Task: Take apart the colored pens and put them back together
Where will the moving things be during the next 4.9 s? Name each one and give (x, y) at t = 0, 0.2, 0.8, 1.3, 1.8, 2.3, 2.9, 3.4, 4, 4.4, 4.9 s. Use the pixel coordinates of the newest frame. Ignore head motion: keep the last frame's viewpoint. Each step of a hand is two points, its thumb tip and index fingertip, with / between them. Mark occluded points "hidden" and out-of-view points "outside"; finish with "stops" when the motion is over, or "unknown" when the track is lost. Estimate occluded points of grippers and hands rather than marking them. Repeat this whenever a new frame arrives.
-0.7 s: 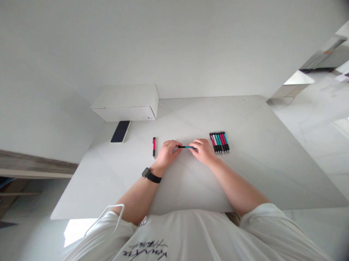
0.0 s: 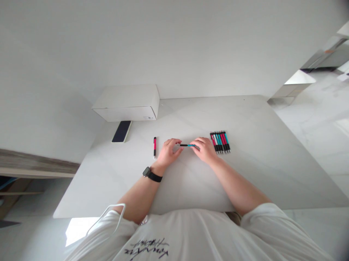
teal pen with black grip: (188, 146) (188, 146) (189, 145) (188, 146) (189, 146) (189, 145) (189, 146) (185, 136) (192, 145) (190, 140) (194, 141)
left hand: (182, 148)/(182, 144) (181, 146)/(182, 146) (182, 147)/(183, 145) (182, 148)/(183, 144) (181, 147)/(182, 145) (181, 146)/(182, 146) (182, 147)/(183, 146) (177, 143)/(176, 142) (185, 151)/(185, 149) (182, 148)/(181, 147) (189, 154)/(189, 149)
right hand: (192, 147)/(190, 145) (192, 147)/(190, 145) (192, 147)/(190, 145) (192, 147)/(190, 146) (192, 147)/(190, 146) (192, 147)/(190, 146) (192, 148)/(190, 146) (197, 140)/(199, 132) (197, 139)/(200, 136) (198, 138)/(201, 131) (197, 138)/(202, 130)

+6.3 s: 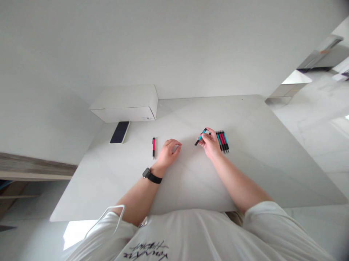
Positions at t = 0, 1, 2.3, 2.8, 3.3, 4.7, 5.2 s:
teal pen with black grip: (201, 137) (241, 132) hidden (228, 141) stops
red pen barrel: (154, 144) (154, 144) (154, 144) (154, 139) (184, 148) (187, 144) (186, 143)
black pen grip section: (153, 153) (153, 153) (153, 153) (165, 153) (177, 153) (177, 145) (176, 144)
left hand: (180, 147)/(182, 146) (180, 148)/(181, 146) (175, 145)/(178, 141) (158, 144)/(155, 138) (180, 152)/(185, 145) (179, 145)/(178, 146) (179, 145)/(177, 145)
right hand: (203, 134)/(207, 129) (242, 128)/(244, 123) (217, 132)/(215, 129) (197, 144)/(194, 142) (188, 149)/(187, 147) (192, 146)/(191, 144) (194, 143)/(193, 144)

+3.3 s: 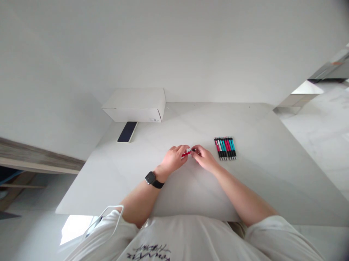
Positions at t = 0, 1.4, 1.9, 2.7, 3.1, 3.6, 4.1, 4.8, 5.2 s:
red pen barrel: (189, 152) (192, 148) stops
black pen grip section: (182, 156) (182, 148) stops
left hand: (185, 156)/(189, 149) (184, 148)/(183, 149) stops
right hand: (193, 153)/(192, 151) (197, 150)/(197, 148) (199, 147)/(198, 149) (199, 148)/(198, 148) (199, 148)/(198, 147) (199, 148)/(198, 148) (199, 148)/(199, 146) (200, 147)/(199, 148) (199, 149)/(200, 143)

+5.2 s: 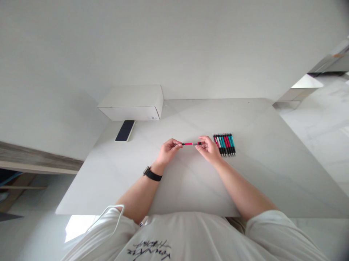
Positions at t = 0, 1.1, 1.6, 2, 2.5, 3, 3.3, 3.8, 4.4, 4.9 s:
red pen barrel: (192, 144) (192, 144) (193, 143) (194, 143) (198, 142) (202, 143) (200, 144) (208, 143) (201, 143) (202, 148)
left hand: (182, 145)/(181, 145) (181, 145)/(180, 144) (181, 145)/(180, 144) (183, 147)/(182, 146) (185, 151)/(187, 150) (182, 148)/(183, 146) (182, 148)/(183, 146) (181, 147)/(183, 146) (182, 147)/(183, 146) (184, 149)/(186, 147)
right hand: (198, 146)/(199, 140) (200, 143)/(198, 146) (199, 145)/(198, 143) (199, 144)/(198, 143) (205, 139)/(204, 137) (204, 140)/(204, 138) (202, 142)/(201, 139) (209, 138)/(208, 133) (203, 143)/(202, 142) (198, 146)/(196, 142)

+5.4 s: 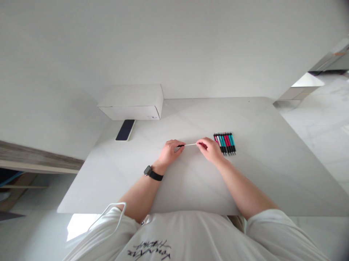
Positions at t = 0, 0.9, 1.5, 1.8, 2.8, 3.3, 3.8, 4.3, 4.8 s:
black pen grip section: (180, 146) (177, 146) (177, 146) (177, 145) (175, 144) (176, 145) (172, 142) (173, 143) (183, 148)
left hand: (184, 147)/(186, 145) (183, 146)/(184, 146) (182, 146)/(183, 146) (182, 145)/(182, 145) (179, 144)/(180, 143) (181, 145)/(182, 144) (178, 141)/(179, 140) (179, 142)/(178, 138) (187, 151)/(185, 141)
right hand: (198, 144)/(196, 145) (201, 142)/(200, 143) (203, 140)/(201, 142) (205, 137)/(204, 140) (190, 136)/(193, 138) (184, 143)/(185, 143) (187, 144)/(186, 145) (187, 143)/(186, 143) (187, 146)/(189, 150)

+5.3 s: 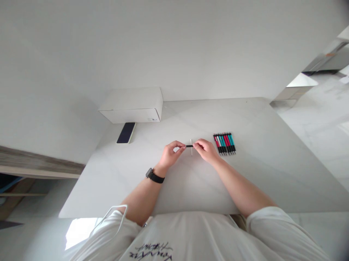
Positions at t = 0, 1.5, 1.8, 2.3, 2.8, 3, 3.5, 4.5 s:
black pen grip section: (189, 146) (188, 146) (189, 145) (192, 143) (191, 143) (190, 143) (179, 149) (178, 148)
silver pen tip: (185, 146) (184, 146) (184, 146) (179, 147) (174, 147) stops
left hand: (185, 148)/(185, 147) (184, 148)/(183, 147) (184, 147)/(183, 147) (173, 144)/(174, 144) (174, 149)/(177, 147) (175, 149)/(176, 143) (166, 141)/(168, 135) (196, 164)/(196, 165)
right hand: (194, 144)/(195, 149) (193, 147)/(192, 146) (194, 147)/(192, 146) (196, 145)/(194, 143) (196, 142)/(192, 141) (194, 141)/(193, 139) (180, 145)/(179, 145) (203, 163)/(200, 163)

